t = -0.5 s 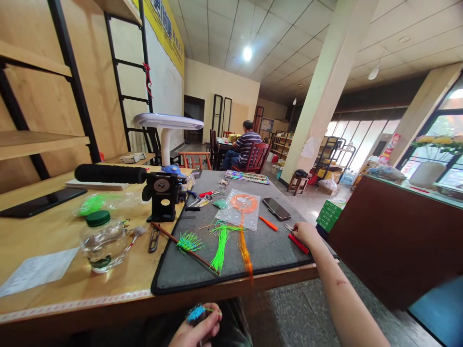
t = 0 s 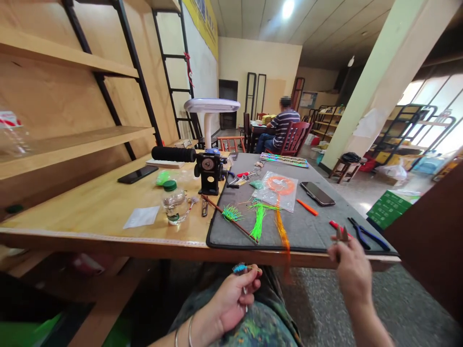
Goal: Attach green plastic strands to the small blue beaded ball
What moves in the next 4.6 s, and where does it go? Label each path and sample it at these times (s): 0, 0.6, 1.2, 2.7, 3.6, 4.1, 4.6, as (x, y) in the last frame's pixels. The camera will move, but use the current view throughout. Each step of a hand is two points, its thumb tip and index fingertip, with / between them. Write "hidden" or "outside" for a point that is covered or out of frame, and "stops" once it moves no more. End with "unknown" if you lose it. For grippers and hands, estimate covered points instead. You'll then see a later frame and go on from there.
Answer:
metal thread snips: (342, 236) (263, 282) (262, 281) (308, 226) (313, 229) stops
red lighter: (338, 227) (338, 227) (338, 227) (338, 227) (271, 290) (266, 290) (264, 289)
left hand: (257, 269)/(256, 269) (258, 272)/(263, 276) (257, 275)/(260, 277) (256, 276)/(254, 275) stops
right hand: (331, 250)/(319, 254) (261, 288)/(261, 289) (259, 286)/(258, 290) (314, 223)/(317, 224) (270, 268)/(259, 299) (263, 271)/(256, 295) (262, 271)/(255, 295)

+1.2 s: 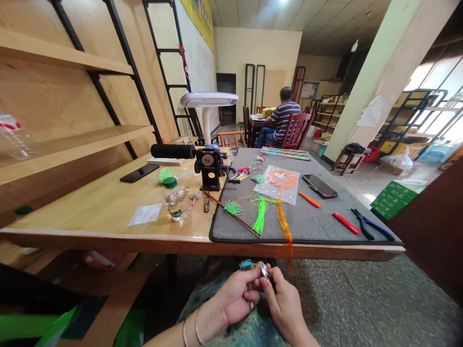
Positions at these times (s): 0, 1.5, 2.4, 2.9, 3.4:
metal thread snips: (265, 273) (311, 218) (316, 220) stops
red lighter: (346, 223) (346, 223) (274, 281) (269, 281) (268, 280)
right hand: (263, 278)/(263, 281) (317, 215)/(320, 216) (273, 260)/(264, 289) (266, 263)/(260, 286) (265, 263)/(260, 286)

